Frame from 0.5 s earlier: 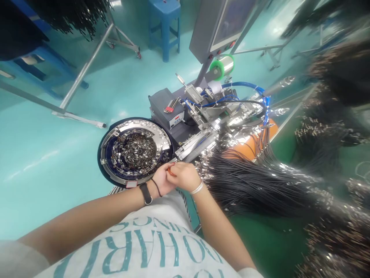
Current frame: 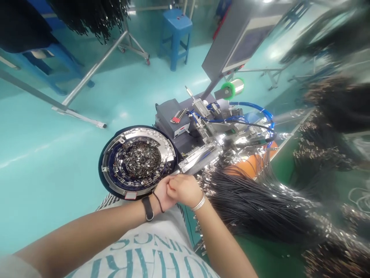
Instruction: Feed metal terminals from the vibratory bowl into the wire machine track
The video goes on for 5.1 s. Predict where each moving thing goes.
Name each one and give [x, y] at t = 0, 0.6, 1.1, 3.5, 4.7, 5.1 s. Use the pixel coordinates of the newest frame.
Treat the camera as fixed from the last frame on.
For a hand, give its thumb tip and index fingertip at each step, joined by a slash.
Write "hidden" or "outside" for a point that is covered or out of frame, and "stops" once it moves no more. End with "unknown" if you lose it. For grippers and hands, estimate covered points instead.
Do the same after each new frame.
orange-handled scissors: [169, 186] [168, 188] [169, 190] [184, 179] [182, 179] [180, 179]
right hand: [170, 185]/[172, 187] [167, 185]/[169, 189] [167, 189]/[168, 191] [177, 195]/[181, 195] [170, 193]/[173, 197] [173, 192]/[173, 194]

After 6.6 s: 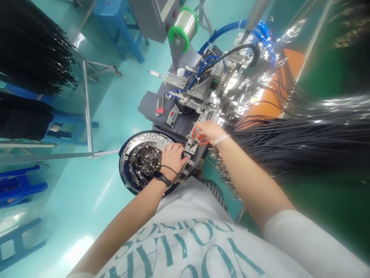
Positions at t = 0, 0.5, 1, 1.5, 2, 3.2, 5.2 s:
orange-handled scissors: [198, 135] [199, 135] [199, 136] [196, 134] [197, 137] [205, 150] hidden
left hand: [189, 157]/[185, 151] [189, 157]/[185, 152] [188, 157]/[185, 153] [188, 157]/[185, 152] [188, 156]/[185, 152] [189, 156]/[185, 151] [181, 157]/[186, 154]
right hand: [195, 127]/[198, 131] [199, 127]/[201, 130] [197, 127]/[198, 131] [193, 125]/[194, 130] [194, 127]/[196, 130] [211, 140]/[209, 149] [274, 207]/[270, 213]

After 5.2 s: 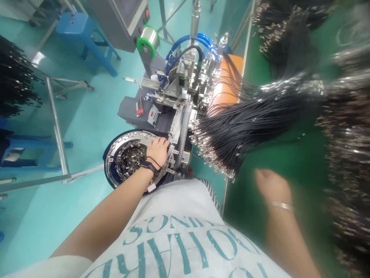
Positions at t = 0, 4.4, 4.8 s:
orange-handled scissors: hidden [277, 135] [184, 130]
left hand: [165, 147]/[170, 144] [176, 146]/[172, 142] [174, 148]/[172, 143]
right hand: [244, 168]/[243, 173] [271, 135]/[271, 126] [189, 117]/[187, 125]

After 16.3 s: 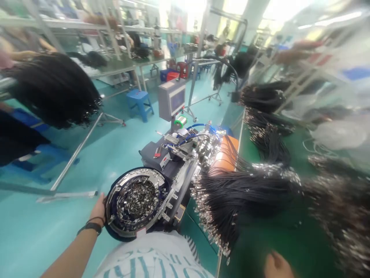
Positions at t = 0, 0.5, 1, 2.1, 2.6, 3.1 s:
orange-handled scissors: hidden hidden [215, 185] [200, 193] [267, 233] [281, 275]

